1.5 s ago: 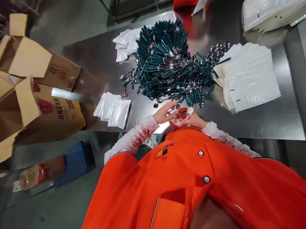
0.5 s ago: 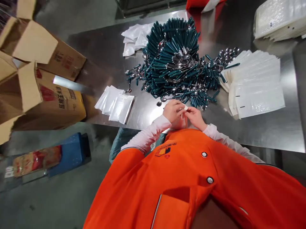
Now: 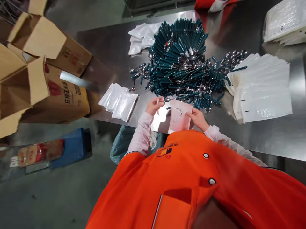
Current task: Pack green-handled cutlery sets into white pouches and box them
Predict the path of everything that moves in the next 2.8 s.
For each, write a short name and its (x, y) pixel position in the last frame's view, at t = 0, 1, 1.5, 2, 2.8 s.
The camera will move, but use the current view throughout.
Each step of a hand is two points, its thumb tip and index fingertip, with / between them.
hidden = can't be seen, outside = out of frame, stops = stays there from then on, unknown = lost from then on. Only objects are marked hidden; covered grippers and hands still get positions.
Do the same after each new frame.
white pouch: (180, 116) (181, 118) (143, 110) (137, 110) (137, 110)
left hand: (162, 98)/(163, 99) (181, 120)/(180, 116) (139, 110)/(135, 108) unknown
right hand: (185, 112)/(186, 114) (185, 111)/(187, 110) (189, 116)/(191, 116) (194, 120)/(194, 121) (180, 66)/(183, 58)

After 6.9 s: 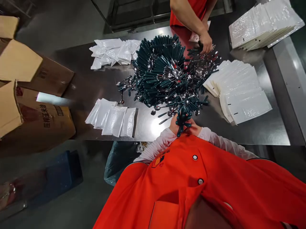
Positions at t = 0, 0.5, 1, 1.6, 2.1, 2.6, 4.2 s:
white pouch: (249, 106) (249, 106) (249, 106) (249, 106) (249, 106) (249, 106) (205, 120)
bunch of green-handled spoons: (182, 121) (183, 121) (171, 112) (165, 116) (171, 110) (186, 114) (179, 125)
left hand: (194, 123)/(186, 119) (194, 120)/(186, 119) (178, 107)/(176, 112) (168, 108)/(166, 112) (172, 114)/(168, 110) (187, 123)/(185, 117) (180, 127)/(179, 125)

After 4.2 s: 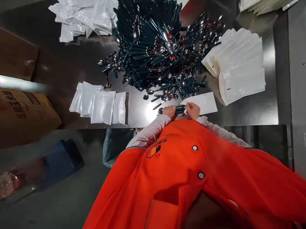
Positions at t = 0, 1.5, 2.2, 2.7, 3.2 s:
white pouch: (201, 104) (174, 108) (179, 116) (177, 103) (171, 107)
bunch of green-handled spoons: (174, 110) (166, 93) (178, 112) (177, 104) hidden
left hand: (175, 112)/(174, 110) (176, 85)/(177, 63) (171, 115)/(170, 111) (168, 102)/(170, 100) (164, 90)/(164, 96)
right hand: (186, 105)/(185, 105) (163, 108)/(161, 101) (180, 118)/(177, 111) (188, 103)/(181, 103) unknown

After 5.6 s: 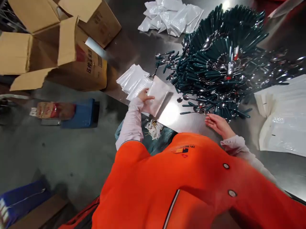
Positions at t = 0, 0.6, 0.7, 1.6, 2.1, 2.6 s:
white pouch: (157, 97) (148, 95) stops
bunch of green-handled spoons: hidden hidden hidden (226, 52) (219, 57) (219, 54)
left hand: (156, 98)/(150, 91) (154, 107)/(151, 105) (177, 102)/(176, 99) (199, 116)/(200, 118) (202, 117)/(203, 119) (204, 112)/(205, 114)
right hand: (207, 115)/(208, 115) (212, 128)/(213, 129) (213, 125)/(214, 126) (224, 57)/(232, 51) (218, 63)/(228, 53) (221, 54)/(227, 46)

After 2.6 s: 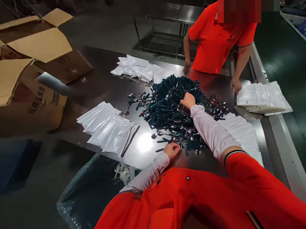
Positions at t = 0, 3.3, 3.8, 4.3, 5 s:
bunch of green-handled spoons: (180, 100) (186, 155) (188, 155) (183, 147) (190, 152)
left hand: (179, 148)/(181, 150) (188, 167)/(190, 165) (192, 166)/(191, 157) (193, 148)/(185, 147) (188, 159)/(185, 147)
right hand: (182, 100)/(185, 95) (188, 150)/(192, 135) (188, 146)/(194, 140) (187, 164)/(188, 160) unknown

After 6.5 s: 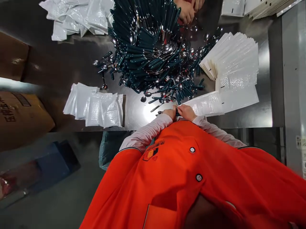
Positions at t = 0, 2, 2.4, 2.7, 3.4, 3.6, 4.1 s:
white pouch: (203, 105) hidden (171, 122) (174, 120) (176, 112) (176, 113) (174, 106)
bunch of green-handled spoons: (172, 113) (165, 87) (170, 106) (172, 113) (174, 102) (174, 105) hidden
left hand: (176, 117)/(174, 107) (173, 96)/(177, 88) (175, 97)/(173, 95) (169, 115)/(167, 111) (162, 100)/(163, 101) (163, 103)/(165, 102) (160, 91)/(162, 91)

